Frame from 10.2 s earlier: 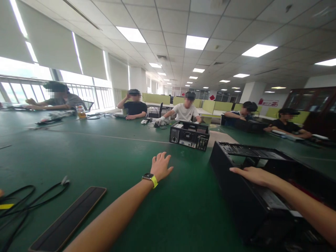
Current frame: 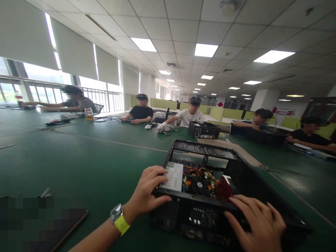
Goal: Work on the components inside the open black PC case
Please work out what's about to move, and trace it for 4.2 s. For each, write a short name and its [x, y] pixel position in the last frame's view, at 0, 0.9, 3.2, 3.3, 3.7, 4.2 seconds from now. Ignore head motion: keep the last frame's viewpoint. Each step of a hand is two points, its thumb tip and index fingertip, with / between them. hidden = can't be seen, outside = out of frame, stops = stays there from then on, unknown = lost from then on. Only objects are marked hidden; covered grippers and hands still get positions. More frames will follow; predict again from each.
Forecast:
black PC case with colorful motherboard: [210, 193] [202, 149] [203, 143] stops
black PC case with mesh front and red card: hidden hidden hidden [289, 224] [231, 234] [229, 231]
left hand: [171, 198]/[169, 182] [176, 203]/[174, 185] [167, 223]/[164, 205] [171, 207]/[169, 193] [234, 151]/[231, 140] [229, 191]/[223, 189]
right hand: [229, 205]/[227, 195] [202, 147]/[207, 147] unknown

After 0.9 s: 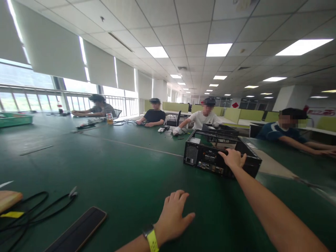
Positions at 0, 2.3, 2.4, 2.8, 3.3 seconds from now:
black PC case with colorful motherboard: [220, 154] [224, 147] stops
left hand: [195, 215]/[191, 193] [186, 238]/[181, 214] [189, 219]/[186, 202] [271, 161]/[264, 147] [262, 209]/[252, 206]

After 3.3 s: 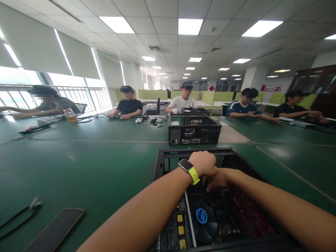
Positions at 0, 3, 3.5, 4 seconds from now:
black PC case with mesh front and red card: [215, 203] [193, 138] [190, 133] [185, 133]
right hand: [210, 193]/[205, 187] [190, 149]/[194, 135] [196, 141]/[197, 132] [164, 170]/[165, 175]

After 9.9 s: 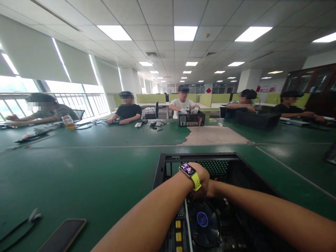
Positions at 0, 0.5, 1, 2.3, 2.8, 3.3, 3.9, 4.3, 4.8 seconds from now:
black PC case with mesh front: [215, 206] [217, 210] [217, 210] [217, 210] [217, 210] [213, 197] [179, 133] [181, 134] [181, 134]
black PC case with teal fan: hidden hidden hidden hidden hidden hidden hidden [325, 202] [315, 221]
green RAM stick: hidden hidden [210, 195] hidden hidden [201, 195] hidden hidden hidden

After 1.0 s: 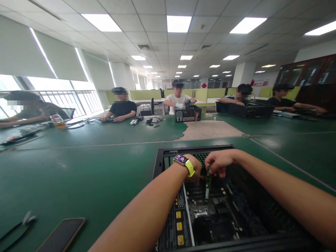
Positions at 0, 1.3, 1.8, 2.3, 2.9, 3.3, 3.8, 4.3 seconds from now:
black PC case with mesh front: [215, 203] [215, 203] [215, 203] [211, 187] [176, 127] [178, 128] stops
black PC case with teal fan: hidden hidden hidden hidden hidden [316, 184] [306, 202] [302, 210]
green RAM stick: [208, 186] hidden hidden [199, 186] hidden hidden hidden hidden
left hand: [199, 192]/[197, 181] [204, 172]/[201, 170] unknown
right hand: [212, 176]/[210, 173] [217, 193]/[217, 185] [215, 191]/[214, 184] [200, 215]/[205, 203] [166, 122]/[168, 117] [211, 82]/[226, 86] [259, 162]/[272, 155] [244, 171]/[252, 168]

